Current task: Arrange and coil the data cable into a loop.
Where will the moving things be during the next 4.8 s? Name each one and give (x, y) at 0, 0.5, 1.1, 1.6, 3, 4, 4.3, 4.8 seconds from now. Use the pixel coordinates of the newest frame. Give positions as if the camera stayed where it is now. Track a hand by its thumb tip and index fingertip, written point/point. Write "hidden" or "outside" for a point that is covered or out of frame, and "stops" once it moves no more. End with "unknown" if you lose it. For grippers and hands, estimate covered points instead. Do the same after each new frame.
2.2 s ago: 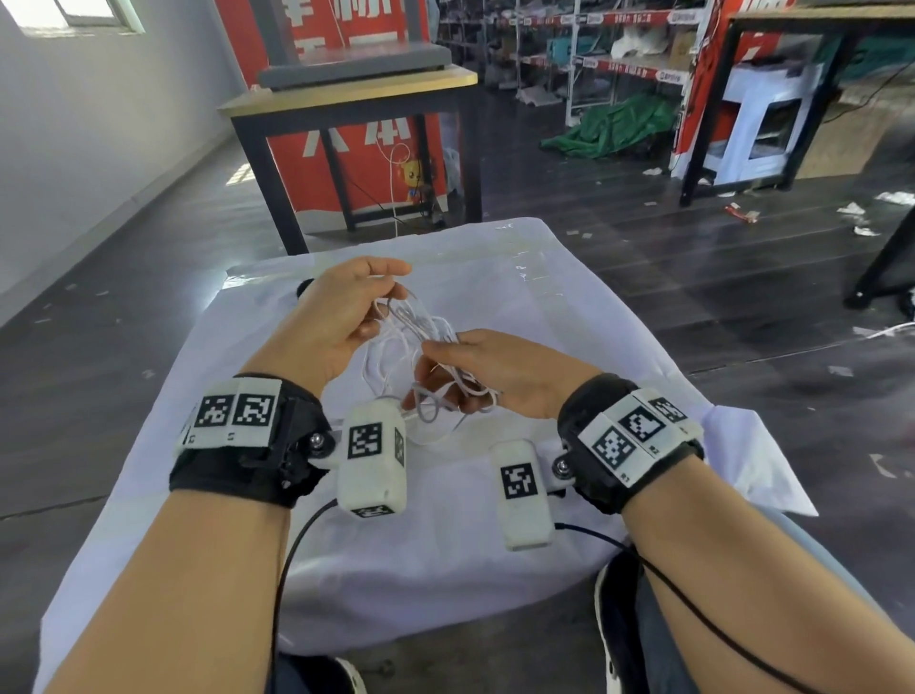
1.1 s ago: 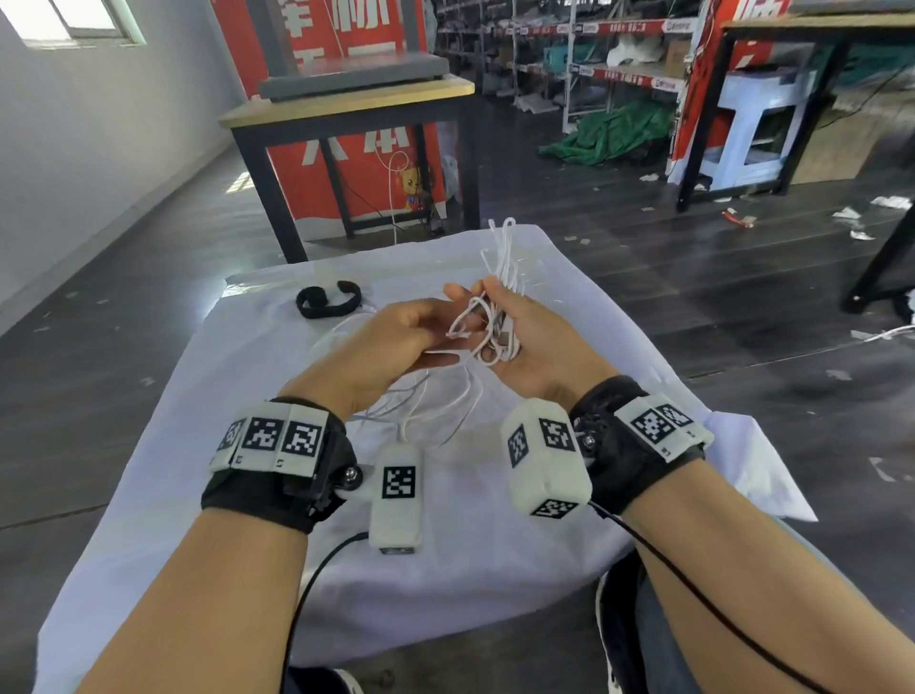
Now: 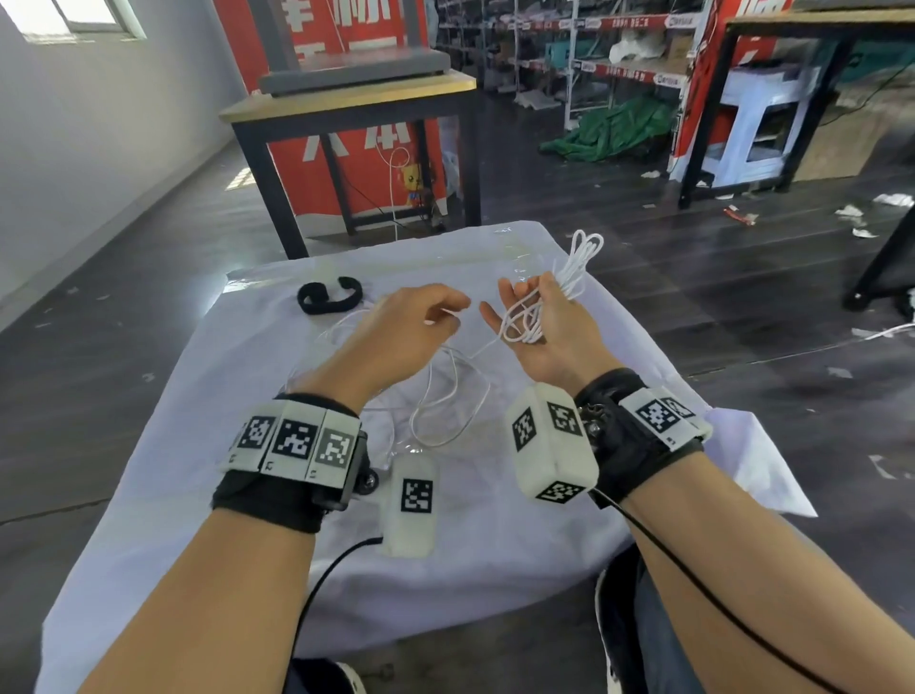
white data cable: (543, 301) (597, 288) (596, 273) (528, 284) (457, 330) (600, 298) (615, 298) (621, 292)
left hand: (455, 315)/(469, 301) (496, 384)/(499, 373) (501, 392)/(500, 383) (474, 359)/(495, 361) (400, 278)/(410, 296) (327, 265)/(342, 264) (440, 353)/(426, 381) (305, 364)/(296, 308)
right hand: (540, 276)/(528, 283) (582, 271)/(565, 274) (577, 264)/(560, 267) (514, 281)/(512, 306) (451, 303)/(456, 336) (607, 290)/(609, 288) (619, 292)/(612, 285) (621, 288)/(606, 285)

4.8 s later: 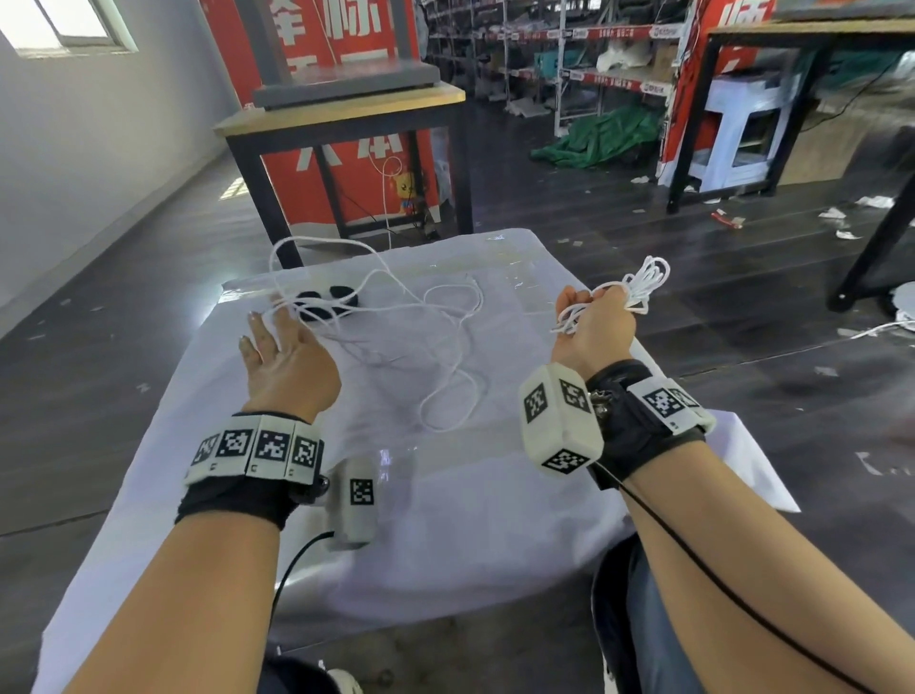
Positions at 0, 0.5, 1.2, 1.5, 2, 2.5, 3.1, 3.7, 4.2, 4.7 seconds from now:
white data cable: (606, 298) (523, 314) (471, 309) (460, 309) (433, 330) (442, 331) (529, 278) (650, 255) (597, 255) (553, 273)
left hand: (301, 372)/(291, 317) (349, 302)/(364, 308) (411, 298)/(411, 309) (387, 274)/(398, 304) (358, 263)/(372, 272) (376, 278)/(389, 288) (468, 375)/(483, 356) (296, 360)/(306, 349) (420, 371)/(412, 376) (375, 289)/(395, 295)
right hand: (607, 294)/(592, 291) (521, 291)/(520, 302) (468, 304)/(457, 322) (452, 320)/(451, 345) (428, 330)/(416, 353) (414, 336)/(429, 360) (522, 260)/(514, 272) (627, 256)/(614, 259) (579, 251)/(566, 261) (544, 264)/(531, 277)

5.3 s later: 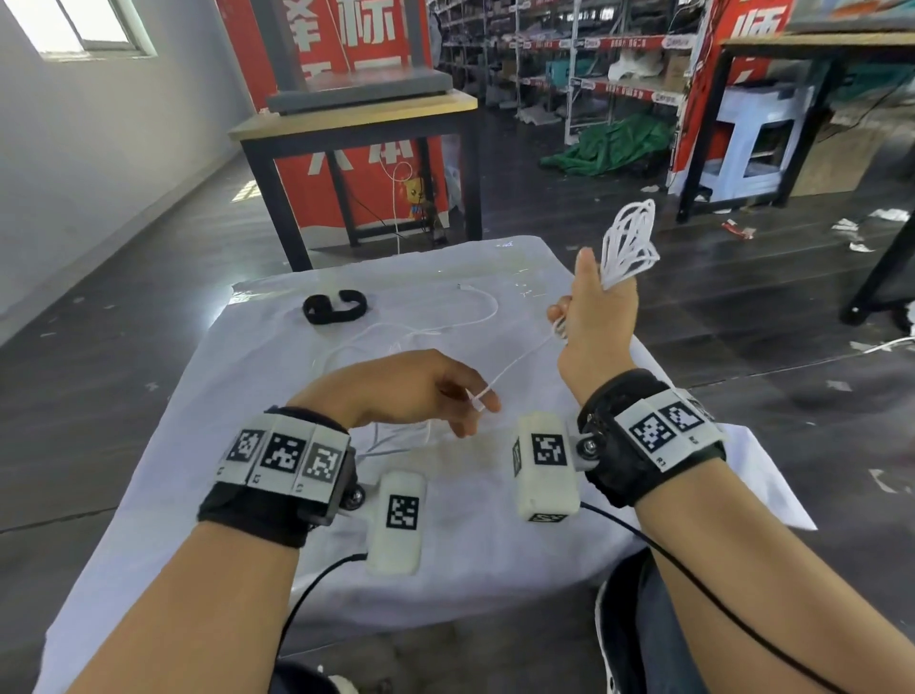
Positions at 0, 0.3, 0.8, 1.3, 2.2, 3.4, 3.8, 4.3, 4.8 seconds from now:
white data cable: (612, 269) (504, 303) (461, 347) (528, 304) (524, 302) (533, 299) (536, 299) (492, 331) (517, 323)
left hand: (478, 413)/(499, 409) (445, 329)/(460, 337) (422, 298)/(427, 305) (413, 313)/(430, 323) (381, 328)/(410, 313) (383, 301)/(393, 275) (389, 307)/(398, 330) (343, 277)/(374, 284) (435, 316)/(451, 346)
right hand: (581, 257)/(584, 256) (487, 301)/(494, 328) (449, 326)/(462, 366) (532, 269)/(522, 302) (521, 271)/(518, 306) (535, 271)/(525, 304) (539, 271)/(525, 306) (475, 301)/(481, 336) (513, 288)/(507, 304)

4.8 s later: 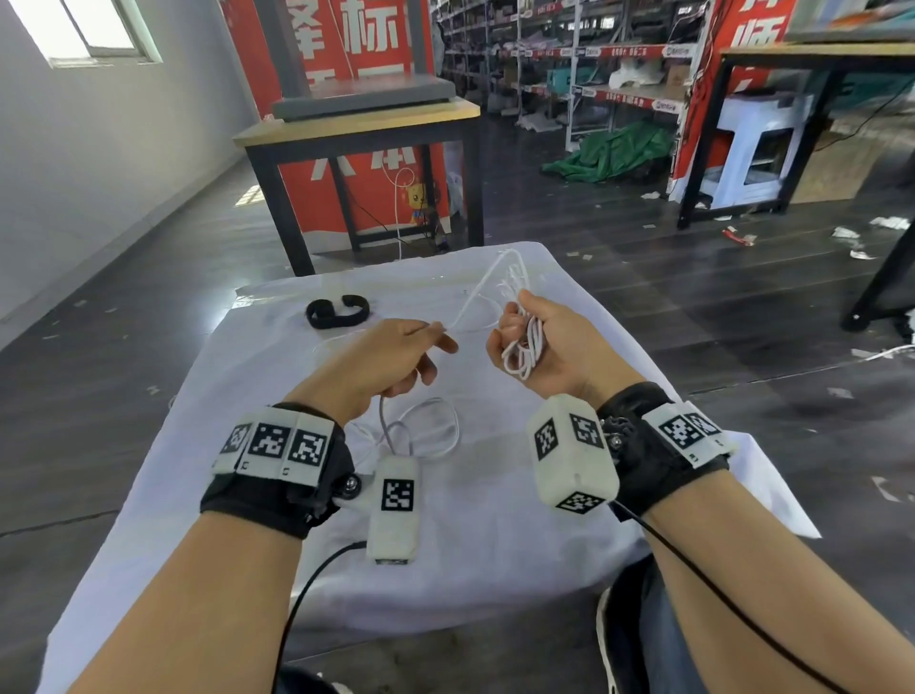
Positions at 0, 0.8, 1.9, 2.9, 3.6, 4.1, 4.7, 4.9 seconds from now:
white data cable: (520, 329) (508, 341) (458, 334) (589, 308) (640, 315) (570, 315) (522, 307) (485, 338)
left hand: (439, 322)/(455, 352) (462, 315)/(471, 303) (400, 288)/(418, 295) (466, 371)/(484, 358) (349, 338)/(368, 270) (472, 343)/(486, 312) (492, 381)/(515, 392) (458, 349)/(479, 351)
right hand: (517, 294)/(511, 310) (496, 311)/(483, 323) (452, 332)/(430, 346) (585, 286)/(576, 285) (626, 300)/(623, 291) (563, 292)/(553, 300) (512, 312)/(514, 323) (461, 338)/(471, 368)

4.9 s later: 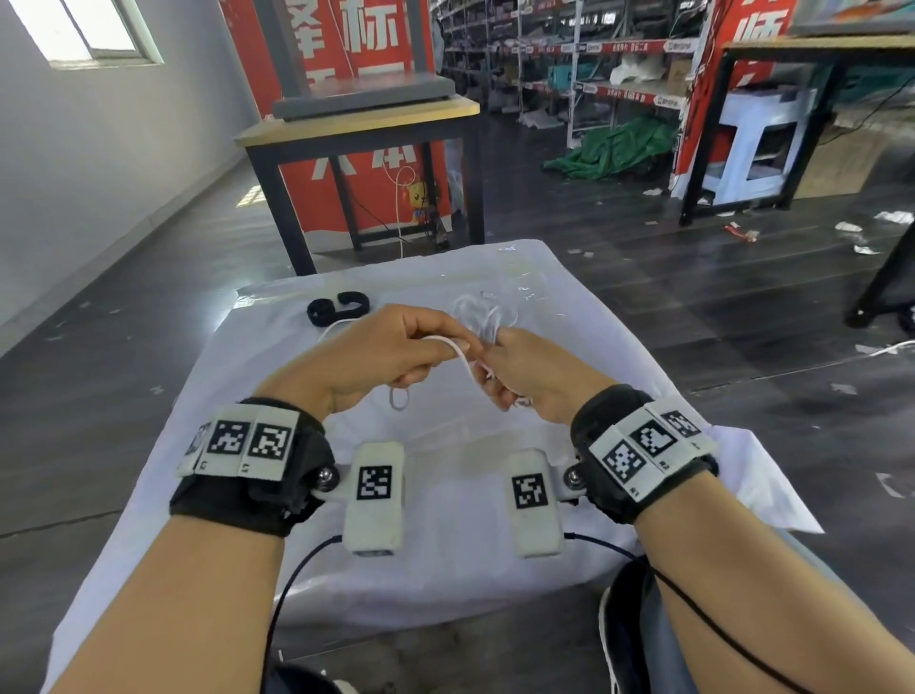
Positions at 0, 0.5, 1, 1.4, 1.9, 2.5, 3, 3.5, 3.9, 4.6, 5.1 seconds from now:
white data cable: (483, 336) (449, 361) (459, 356) (460, 360) (463, 366) (447, 355) (445, 351) (435, 362) (433, 369) (444, 350) (450, 335)
left hand: (456, 347)/(477, 349) (412, 335)/(416, 324) (408, 326)/(414, 314) (417, 314)/(412, 316) (431, 333)/(441, 326) (420, 355)/(431, 329) (425, 315)/(446, 302) (427, 314)/(430, 304) (432, 340)/(427, 356) (419, 308)/(430, 296) (427, 301)/(430, 311)
right hand: (460, 337)/(470, 366) (432, 372)/(443, 399) (437, 367)/(445, 385) (440, 373)/(434, 390) (443, 382)/(445, 392) (438, 351)/(439, 377) (447, 346)/(439, 366) (447, 338)/(442, 351) (450, 333)/(443, 349) (466, 307)/(460, 327) (478, 293)/(483, 313)

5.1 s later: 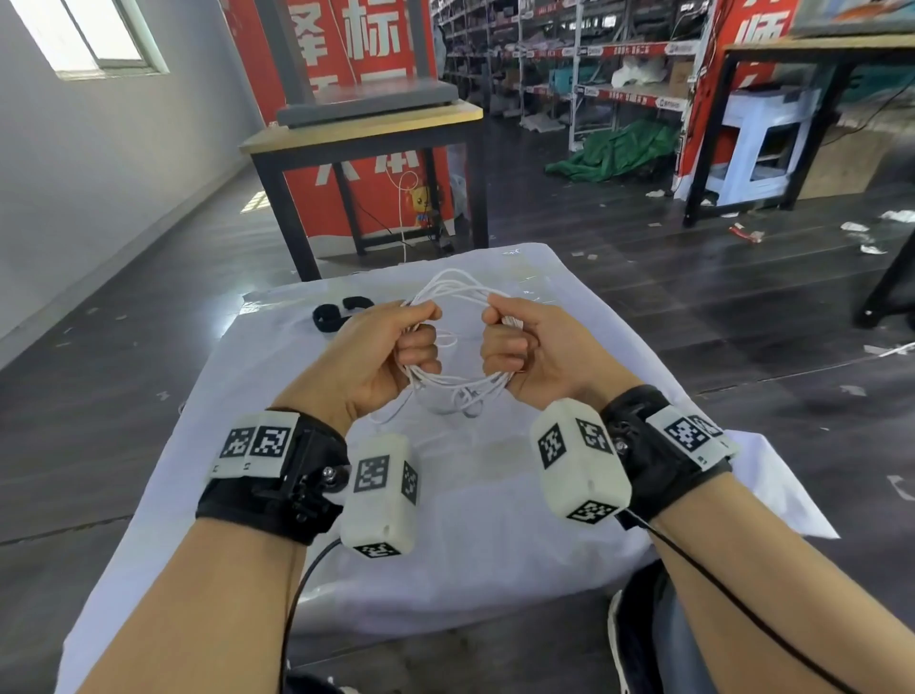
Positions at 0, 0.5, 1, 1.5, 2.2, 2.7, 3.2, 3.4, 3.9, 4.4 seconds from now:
white data cable: (457, 341) (441, 377) (427, 366) (436, 372) (444, 372) (454, 368) (455, 366) (464, 346) (601, 294) (624, 289)
left hand: (434, 306)/(437, 317) (442, 340)/(437, 340) (404, 305)/(385, 308) (430, 313)/(426, 313) (424, 310)/(435, 305) (428, 276)/(459, 305) (437, 274)/(451, 294) (424, 270)/(454, 297) (401, 320)/(423, 337) (283, 309)/(296, 312)
right hand: (486, 298)/(491, 318) (460, 328)/(467, 357) (441, 348)/(439, 376) (416, 420)/(432, 436) (421, 398)/(429, 414) (424, 377)/(412, 400) (424, 377)/(403, 396) (441, 348)/(427, 363) (578, 277)/(573, 279) (592, 290)/(581, 290)

